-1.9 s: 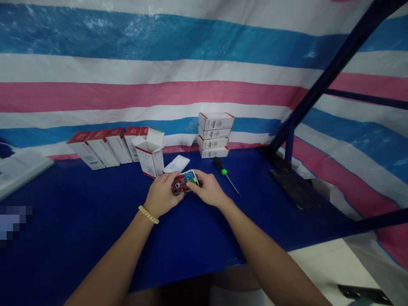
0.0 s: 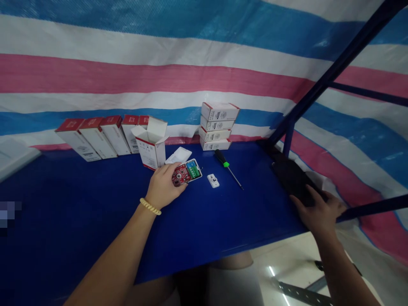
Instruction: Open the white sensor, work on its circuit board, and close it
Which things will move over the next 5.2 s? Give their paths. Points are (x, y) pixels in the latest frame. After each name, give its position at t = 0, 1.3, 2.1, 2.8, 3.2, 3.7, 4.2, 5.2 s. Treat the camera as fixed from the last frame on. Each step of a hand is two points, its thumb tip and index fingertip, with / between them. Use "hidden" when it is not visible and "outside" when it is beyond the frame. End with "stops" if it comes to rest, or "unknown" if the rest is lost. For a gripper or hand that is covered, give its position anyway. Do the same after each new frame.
white sensor base with red circuit board: (186, 173) (189, 177) (190, 178) (190, 178) (190, 177) (189, 177) (191, 179) (186, 184)
left hand: (184, 182)/(182, 164) (185, 184)/(185, 166) (185, 186)/(187, 168) (185, 187)/(188, 167) (187, 190)/(188, 168) (185, 189)/(187, 167) (181, 174)/(182, 170) (169, 172)/(178, 162)
right hand: (294, 192)/(305, 186) (293, 193)/(318, 184) (290, 193)/(331, 183) (293, 193)/(320, 183) (289, 191)/(313, 186) (186, 178)/(188, 174) (193, 178)/(194, 174) (196, 201)/(188, 171)

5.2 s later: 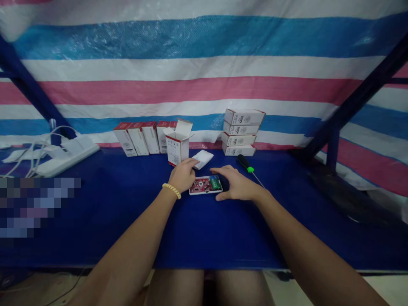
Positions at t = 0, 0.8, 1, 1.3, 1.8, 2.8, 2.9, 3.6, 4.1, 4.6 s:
left hand: (190, 169)/(200, 162) (194, 170)/(198, 167) (192, 170)/(198, 164) (195, 166)/(199, 162) (196, 163)/(199, 162) (196, 169)/(198, 164) (196, 168)/(198, 162) (196, 166)/(199, 163) (214, 172)/(215, 168) (214, 174)/(214, 178)
right hand: (216, 201)/(209, 170) (217, 195)/(210, 173) (217, 195)/(210, 173) (217, 195)/(210, 174) (216, 197)/(209, 176) (241, 166)/(237, 165) (235, 169)/(232, 168) (223, 170)/(222, 170) (215, 167)/(217, 172) (213, 172)/(215, 180)

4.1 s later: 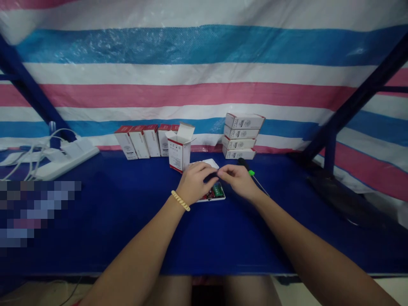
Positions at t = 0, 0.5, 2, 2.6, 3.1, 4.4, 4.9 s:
green and black screwdriver: (251, 173) (251, 173) (244, 159) (242, 159) (242, 159) (209, 155) (207, 157)
left hand: (216, 176)/(217, 171) (216, 178)/(216, 182) (207, 172)/(208, 173) (208, 170)/(207, 173) (207, 170)/(207, 173) (202, 191)/(201, 193) (200, 189)/(200, 193)
right hand: (217, 171)/(218, 176) (215, 176)/(217, 184) (244, 151)/(246, 155) (242, 153)/(244, 156) (242, 153)/(244, 157) (204, 153)/(205, 154) (201, 156)/(205, 158)

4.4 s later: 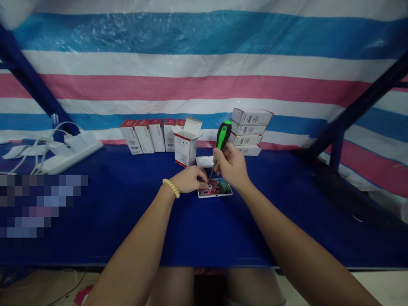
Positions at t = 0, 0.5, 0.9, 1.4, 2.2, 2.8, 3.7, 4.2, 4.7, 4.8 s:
green and black screwdriver: (218, 150) (217, 153) (216, 153) (215, 156) (216, 159) (218, 160) (215, 160) (210, 159) (251, 144) (256, 143)
left hand: (209, 187)/(208, 188) (207, 184)/(207, 188) (207, 185)/(207, 188) (214, 178)/(211, 179) (211, 174)/(212, 177) (215, 172)/(216, 177) (212, 189)/(211, 180) (209, 202)/(213, 187) (215, 197)/(216, 180) (216, 197)/(216, 180)
right hand: (213, 149)/(214, 150) (211, 151)/(214, 154) (210, 153)/(212, 154) (212, 154)/(213, 151) (212, 157)/(207, 152) (215, 156)/(208, 152) (214, 159)/(210, 155) (201, 162)/(209, 163) (246, 138)/(249, 146) (251, 136)/(255, 144)

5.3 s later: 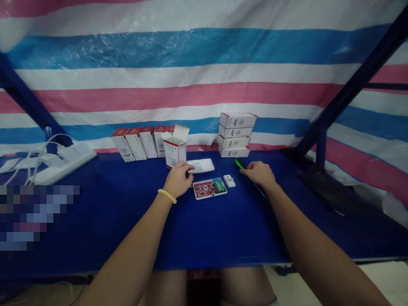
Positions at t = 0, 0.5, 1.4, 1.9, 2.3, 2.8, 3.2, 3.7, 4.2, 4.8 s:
white sensor base with red circuit board: (210, 188) (210, 188) (210, 188) (208, 192) (209, 184) (206, 176) (204, 174) (205, 172) (204, 171) (204, 176)
white sensor cover: (200, 166) (201, 166) (210, 179) (208, 184) (207, 176) (208, 168) (205, 167) (206, 166) (207, 166) (208, 172)
left hand: (189, 173)/(195, 169) (190, 173)/(192, 172) (199, 172)/(195, 164) (201, 198)/(202, 167) (202, 186)/(197, 158) (205, 169)/(198, 155) (201, 163)/(194, 156) (202, 164)/(193, 156) (193, 155)/(189, 157) (195, 157)/(196, 160)
right hand: (240, 170)/(246, 171) (223, 170)/(218, 168) (210, 193)/(207, 166) (211, 199)/(205, 174) (211, 192)/(207, 167) (211, 184)/(206, 163) (211, 180)/(205, 163) (211, 180)/(205, 161) (211, 181)/(207, 157) (211, 195)/(211, 172)

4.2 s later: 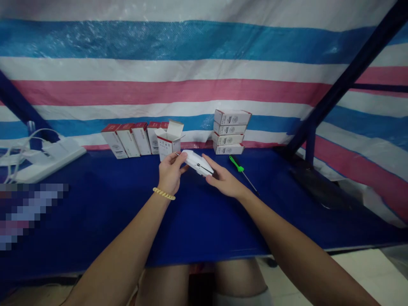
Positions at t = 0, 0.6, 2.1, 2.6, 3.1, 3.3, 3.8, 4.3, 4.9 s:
white sensor base with red circuit board: (198, 167) (198, 173) (191, 178) (193, 175) (189, 176) (190, 177) (192, 177) (191, 176) (187, 173)
white sensor cover: (200, 162) (200, 168) (193, 175) (194, 175) (193, 175) (194, 175) (193, 175) (192, 174) (190, 172)
black smartphone: (321, 188) (321, 188) (319, 186) (321, 188) (314, 185) (315, 189) (311, 187) (312, 186) (314, 189)
left hand: (186, 152)/(182, 153) (189, 154)/(190, 157) (199, 182)/(195, 164) (199, 181)/(196, 165) (200, 175)/(197, 163) (197, 174)/(194, 164) (195, 174)/(192, 164) (194, 171)/(190, 162) (190, 166)/(187, 157)
right hand: (204, 177)/(201, 154) (204, 192)/(205, 168) (320, 196)/(339, 184) (320, 199)/(338, 200) (314, 196)/(329, 192) (313, 201)/(332, 193) (309, 203)/(310, 188) (315, 200)/(318, 188) (319, 202)/(330, 195)

